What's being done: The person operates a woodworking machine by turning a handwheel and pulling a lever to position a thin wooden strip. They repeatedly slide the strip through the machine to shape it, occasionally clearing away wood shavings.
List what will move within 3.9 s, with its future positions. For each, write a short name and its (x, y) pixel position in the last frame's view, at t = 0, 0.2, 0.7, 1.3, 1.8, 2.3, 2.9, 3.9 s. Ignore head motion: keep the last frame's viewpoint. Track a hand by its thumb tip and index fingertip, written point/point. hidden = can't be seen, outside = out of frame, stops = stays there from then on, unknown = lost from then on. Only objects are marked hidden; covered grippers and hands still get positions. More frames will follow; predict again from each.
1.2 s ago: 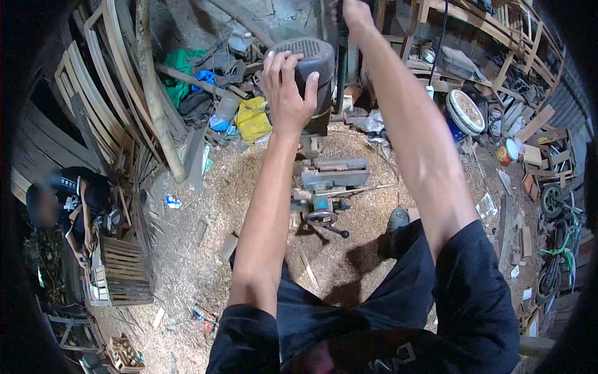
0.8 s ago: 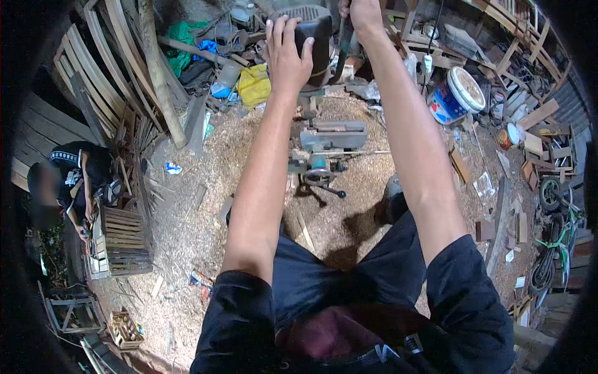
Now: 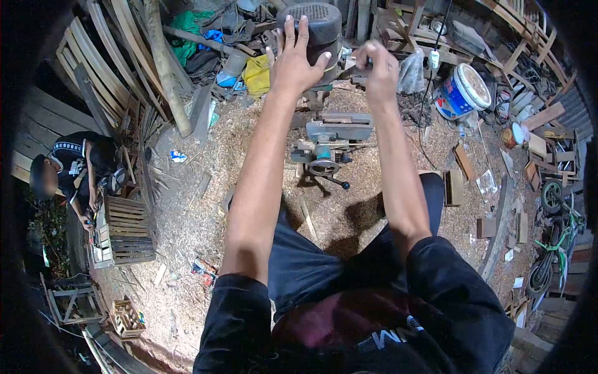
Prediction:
teal machine lever with black grip: (356, 65) (359, 82) (352, 74) (361, 108) (352, 125) (347, 127) (346, 124) (347, 42)
grey mortiser motor head: (313, 34) (313, 36) (306, 41) (309, 47) (319, 63) (317, 71) (311, 65) (312, 44)
left hand: (327, 55)/(302, 17) (327, 56)/(303, 17) (317, 112)/(303, 92) (325, 165)/(320, 160) (326, 163)/(318, 160) (326, 163)/(320, 160) (325, 162)/(320, 158) (320, 163)/(316, 156)
right hand: (371, 45)/(363, 62) (375, 68)/(364, 87) (349, 76)/(361, 84) (354, 127)/(365, 133) (346, 159)/(353, 159) (344, 164)/(348, 164) (343, 163)/(349, 156) (344, 171)/(352, 172)

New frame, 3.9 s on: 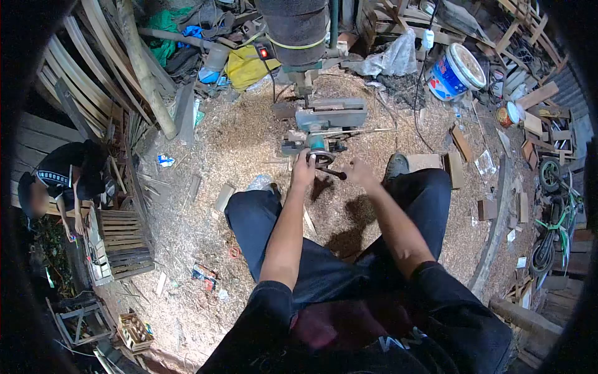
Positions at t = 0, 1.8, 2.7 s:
teal machine lever with black grip: (335, 23) (339, 12) (344, 25)
left hand: (313, 156)/(309, 148) outside (319, 11)/outside
right hand: (340, 162)/(349, 162) outside outside

